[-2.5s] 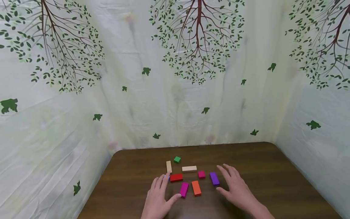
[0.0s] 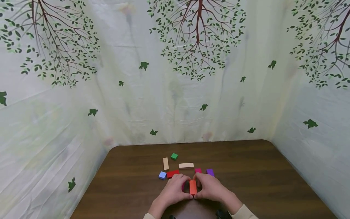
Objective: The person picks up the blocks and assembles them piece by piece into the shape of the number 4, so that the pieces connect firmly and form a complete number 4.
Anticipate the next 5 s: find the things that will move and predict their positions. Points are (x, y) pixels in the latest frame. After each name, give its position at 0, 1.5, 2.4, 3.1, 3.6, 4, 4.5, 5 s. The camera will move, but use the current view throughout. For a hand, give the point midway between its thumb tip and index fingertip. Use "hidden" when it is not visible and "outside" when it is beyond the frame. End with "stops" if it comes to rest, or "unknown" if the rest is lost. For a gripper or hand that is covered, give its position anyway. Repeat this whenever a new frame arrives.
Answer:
orange rectangular block: (193, 187) (193, 201) stops
left hand: (187, 189) (187, 202) (188, 202) (186, 193) (182, 187) (181, 189) stops
right hand: (189, 190) (189, 203) (190, 204) (189, 199) (184, 182) (177, 182) (179, 186) (181, 186)

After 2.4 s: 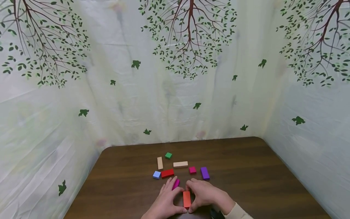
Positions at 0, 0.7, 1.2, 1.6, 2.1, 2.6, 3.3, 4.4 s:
magenta rectangular block: (176, 184) (176, 184) (176, 184) (175, 186) (177, 186) (178, 186) (182, 180) (184, 183)
left hand: (182, 201) (180, 191) (175, 186) (175, 188) (175, 189) (175, 190) (178, 193) (180, 195)
right hand: (183, 202) (183, 197) (177, 181) (171, 181) (173, 184) (175, 184) (176, 174) (176, 182)

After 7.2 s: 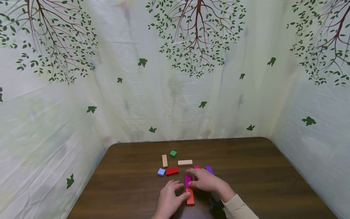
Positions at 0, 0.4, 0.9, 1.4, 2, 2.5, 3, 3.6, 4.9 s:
small pink square block: (197, 167) (197, 167) (197, 169) (196, 169) (196, 170) (196, 170) (195, 169) (192, 169) (187, 173)
left hand: (183, 190) (187, 192) (189, 195) stops
right hand: (182, 179) (188, 167) (190, 168) (191, 169) (191, 170) (191, 170) (190, 169) (186, 170) (182, 172)

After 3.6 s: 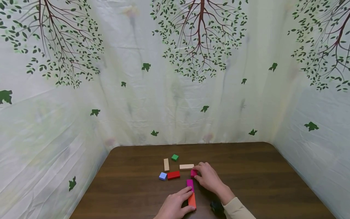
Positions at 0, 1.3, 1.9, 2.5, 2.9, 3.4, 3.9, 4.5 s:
right hand: (188, 173) (183, 176) (183, 176) (183, 176) (183, 176) (187, 170) (194, 170) (201, 174)

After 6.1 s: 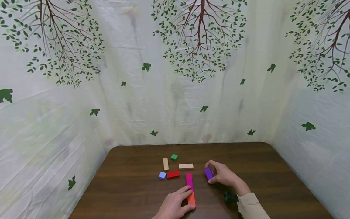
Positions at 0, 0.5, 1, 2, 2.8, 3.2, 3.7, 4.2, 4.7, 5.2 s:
purple rectangular block: (209, 174) (208, 173) (204, 172) (199, 175) stops
right hand: (202, 174) (200, 170) (196, 169) (192, 172) stops

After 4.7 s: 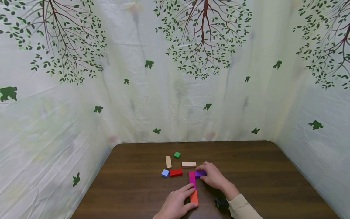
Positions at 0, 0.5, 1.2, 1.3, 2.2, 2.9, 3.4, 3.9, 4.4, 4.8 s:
right hand: (193, 174) (193, 172) (195, 166) (195, 165) (190, 163) (188, 165) (189, 165) (188, 163) (185, 158) (185, 156)

